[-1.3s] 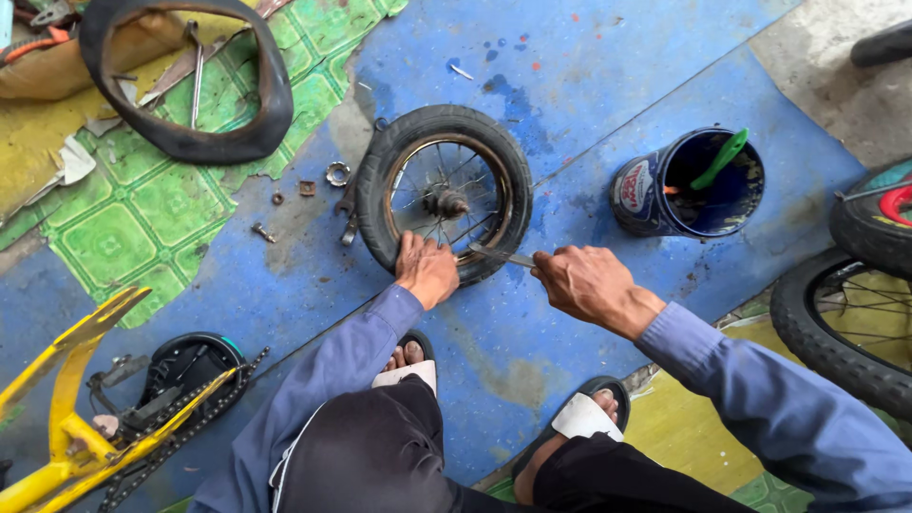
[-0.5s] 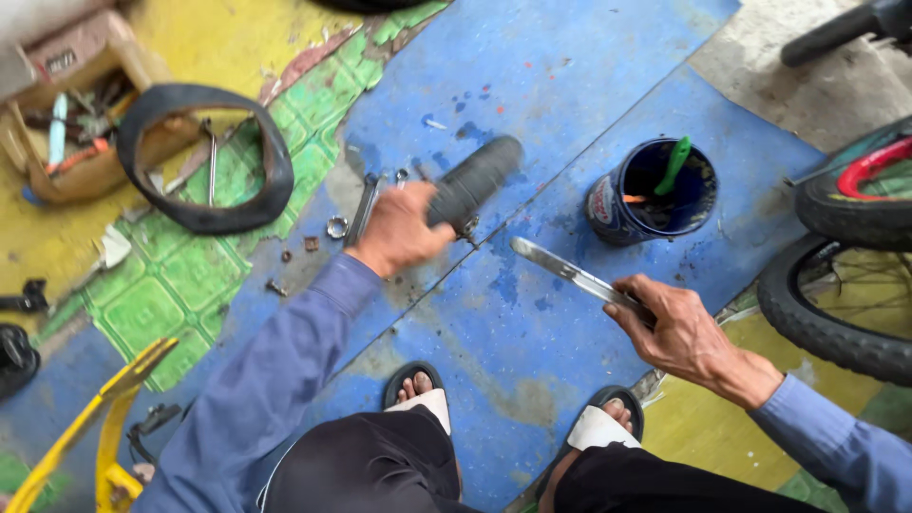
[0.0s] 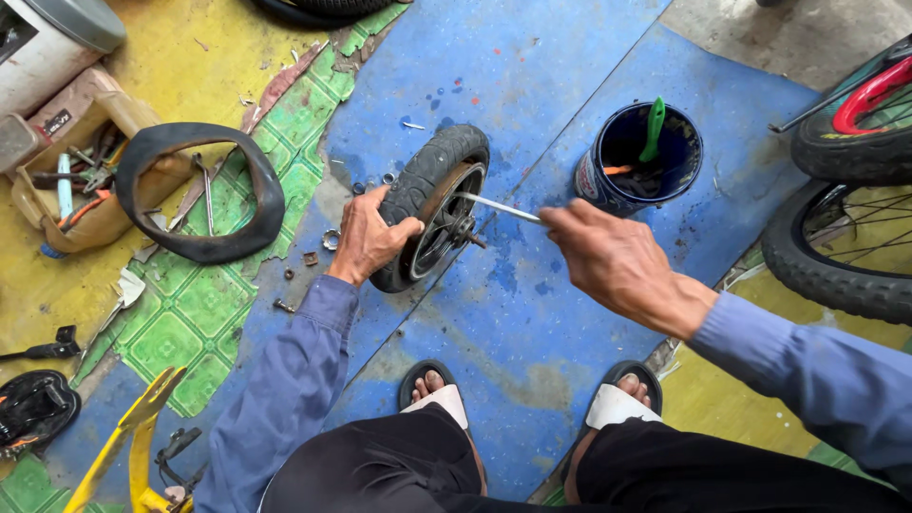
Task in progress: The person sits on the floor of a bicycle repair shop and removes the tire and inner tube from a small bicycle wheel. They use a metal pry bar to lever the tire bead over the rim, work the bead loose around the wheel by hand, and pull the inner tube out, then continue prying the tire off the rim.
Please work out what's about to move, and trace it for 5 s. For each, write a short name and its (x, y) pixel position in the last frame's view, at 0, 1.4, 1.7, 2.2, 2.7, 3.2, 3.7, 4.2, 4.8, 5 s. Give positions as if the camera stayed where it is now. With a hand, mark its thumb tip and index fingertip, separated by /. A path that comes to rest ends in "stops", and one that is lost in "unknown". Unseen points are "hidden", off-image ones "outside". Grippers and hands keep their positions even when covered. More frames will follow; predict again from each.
small bicycle wheel with black tire: (432, 208) (422, 201) (421, 203) (422, 203) (465, 246) (457, 263) (496, 292) (493, 299) (504, 294) (506, 294)
flat metal pry bar: (513, 211) (453, 209) (449, 206) (515, 203) (561, 238) (531, 286) (574, 340) (563, 336) (535, 322) (535, 322)
left hand: (416, 220)/(403, 203) (398, 196)/(388, 191) (394, 200)/(386, 191) (402, 191)/(390, 183) (445, 299)/(465, 284) (449, 339)/(457, 309) (501, 363)/(504, 338) (489, 356)/(501, 330) (505, 353)/(514, 332) (507, 350)/(516, 331)
right hand: (556, 241)/(542, 214) (486, 250)/(477, 214) (487, 239)/(473, 208) (566, 221)/(560, 209) (589, 265)/(594, 248) (562, 301)/(563, 287) (598, 352)/(605, 342) (592, 347)/(603, 345) (571, 325)/(566, 321) (568, 328)/(563, 326)

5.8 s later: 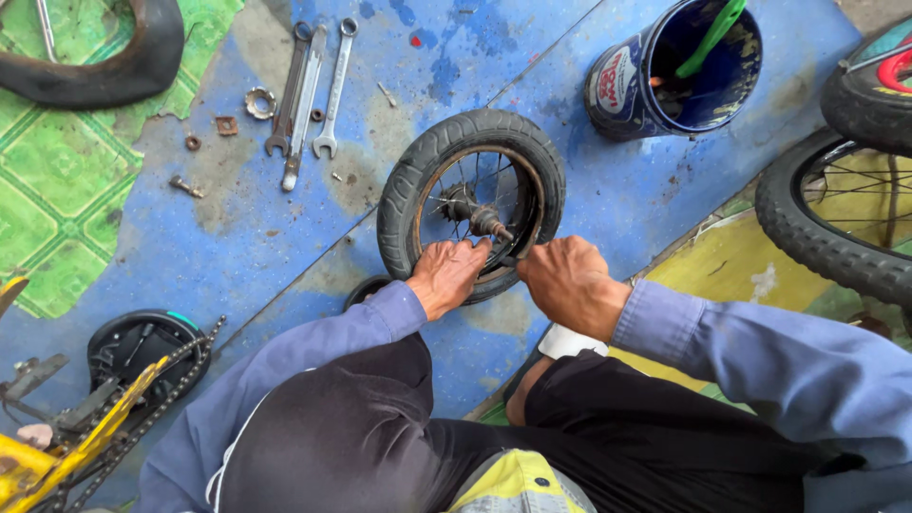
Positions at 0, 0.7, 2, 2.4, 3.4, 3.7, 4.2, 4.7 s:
small bicycle wheel with black tire: (472, 205) (459, 191) (439, 202) (443, 203) (456, 204) (462, 202) (462, 203) (474, 194)
flat metal pry bar: (513, 262) (552, 260) (544, 225) (552, 229) hidden hidden (506, 195) (502, 172)
left hand: (467, 268)/(483, 241) (483, 258)/(483, 223) (487, 285)/(483, 261) (482, 224)/(478, 202) (490, 227)/(485, 202) (490, 222)/(491, 216) (509, 233)/(504, 217) (496, 208)/(500, 172)
right hand: (540, 277)/(539, 281) (582, 285)/(573, 254) (565, 244)/(548, 260) (572, 239)/(553, 259) (407, 208)/(441, 248) (433, 139)/(437, 166) (479, 123)/(458, 128) (469, 68)/(456, 43)

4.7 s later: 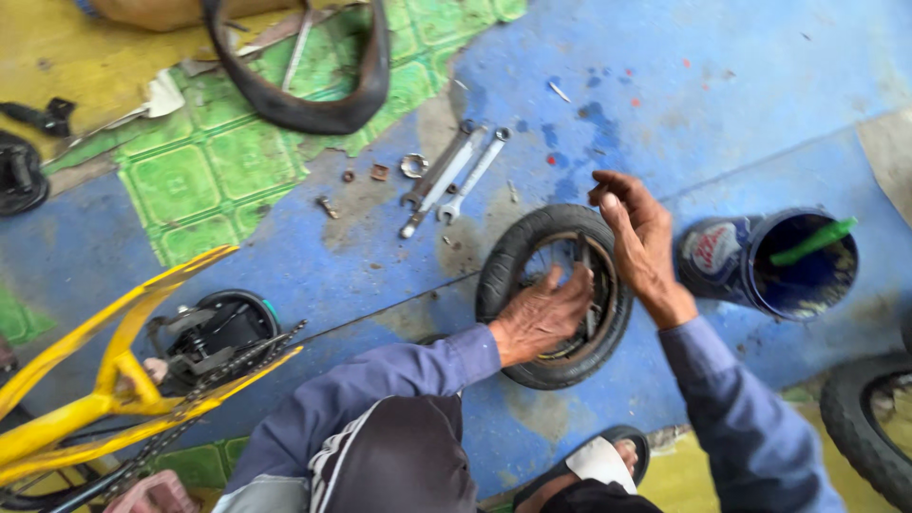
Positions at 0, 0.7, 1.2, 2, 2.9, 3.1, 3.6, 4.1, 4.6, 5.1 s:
small bicycle wheel with black tire: (554, 295) (543, 319) (542, 320) (540, 319) (533, 306) (535, 304) (538, 304) stops
flat metal pry bar: (586, 285) (554, 310) (563, 329) (560, 326) (567, 289) (568, 302) (575, 297) (574, 302) (576, 294) (579, 295)
flat metal pry bar: (445, 182) (445, 182) (446, 193) hidden hidden (842, 292) (630, 364) (630, 377) (607, 343) (591, 339)
left hand: (570, 314)/(584, 285) (549, 354)/(557, 348) (543, 354)/(554, 350) (540, 353)/(553, 346) (530, 324)/(555, 322) (539, 326)/(557, 328) (545, 322)/(561, 324) (549, 328)/(560, 329) (554, 326)/(568, 313) (563, 327)/(574, 315)
right hand: (599, 199)/(591, 176) (443, 181)/(421, 171) (462, 190)/(448, 178) (481, 188)/(476, 172) (786, 262)/(787, 252) (893, 330)/(897, 331) (661, 389)/(655, 369) (655, 400)/(653, 378) (626, 361)/(635, 367) (614, 357)/(615, 364)

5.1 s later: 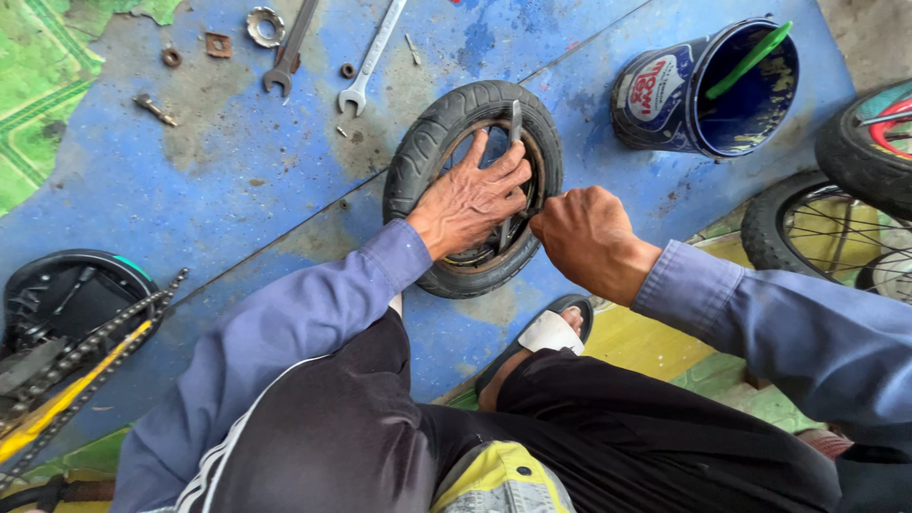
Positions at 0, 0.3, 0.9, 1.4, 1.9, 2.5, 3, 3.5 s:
flat metal pry bar: (510, 171) (515, 166) (515, 168) (516, 165) (513, 168) (493, 189) (504, 173) (512, 168)
flat metal pry bar: (529, 218) (536, 216) (550, 213) (556, 216) (563, 220) (559, 235) (530, 222) hidden
left hand: (498, 211)/(508, 195) (502, 203)/(506, 187) (504, 206)/(507, 193) (503, 207)/(508, 188) (495, 208)/(503, 195) (475, 230)/(492, 212) (490, 211)/(500, 196) (499, 205)/(510, 184)
right hand: (554, 231)/(556, 239) (539, 220)/(541, 224) (575, 217)/(585, 231) (533, 213)/(536, 218) (599, 232)/(585, 212) (601, 257)/(585, 231) (546, 236)/(558, 242) (534, 212)/(540, 214)

